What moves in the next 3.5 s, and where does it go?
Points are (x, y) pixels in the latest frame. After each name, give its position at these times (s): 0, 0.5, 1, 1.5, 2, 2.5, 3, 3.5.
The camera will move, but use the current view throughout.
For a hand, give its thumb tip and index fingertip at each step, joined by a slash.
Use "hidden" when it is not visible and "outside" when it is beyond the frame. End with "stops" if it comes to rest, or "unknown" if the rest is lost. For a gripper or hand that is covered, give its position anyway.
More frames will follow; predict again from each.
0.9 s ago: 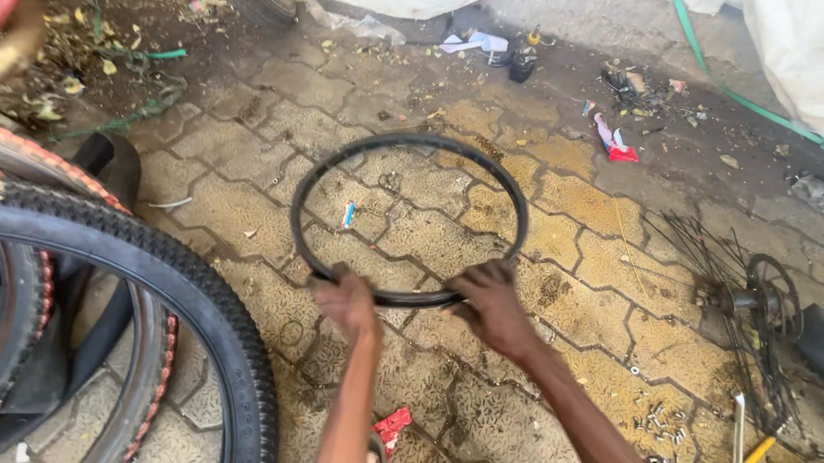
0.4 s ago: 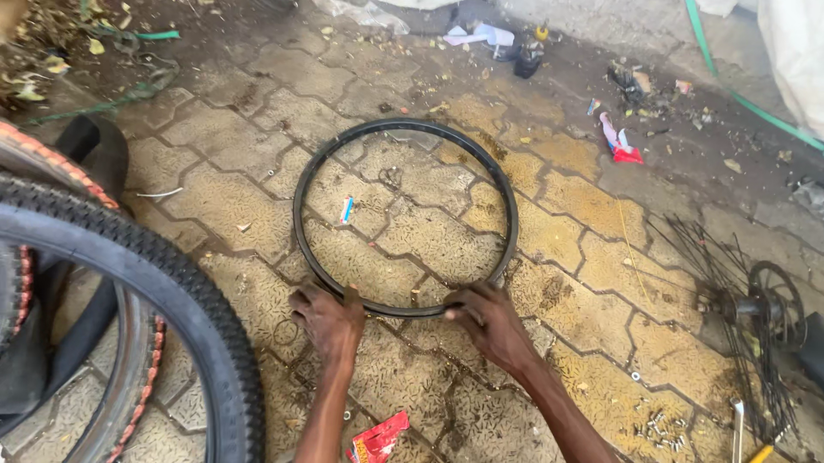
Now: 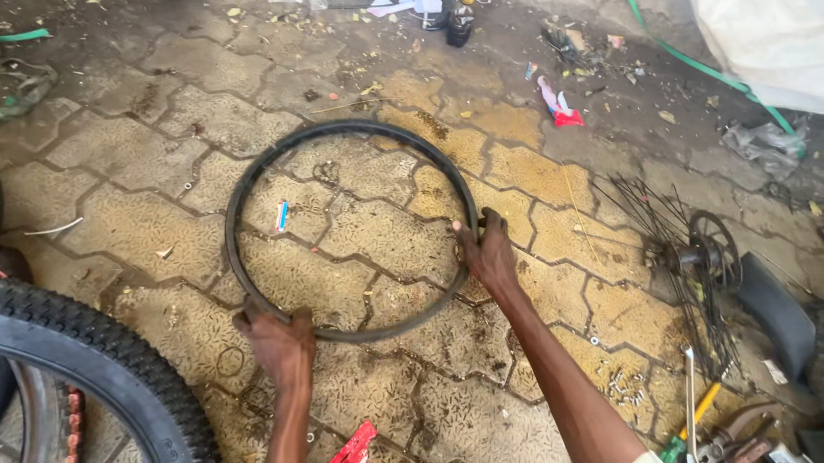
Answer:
black bicycle wheel rim: (352, 230) (399, 280) (412, 279) (422, 295) (430, 293) (427, 299) (422, 303) (426, 306)
left hand: (302, 317)/(247, 300) (290, 326)/(270, 293) (309, 292)/(278, 270) (311, 255)/(304, 232) (312, 266)/(314, 239) (322, 244)/(323, 226) (325, 239)/(322, 231) (325, 236)/(319, 232)
right hand: (461, 226)/(483, 214) (510, 303)/(527, 293) (518, 305)/(537, 292) (521, 341)/(539, 333) (539, 310)/(549, 307) (541, 333)/(553, 343) (548, 284)/(547, 293) (539, 295)/(525, 264)

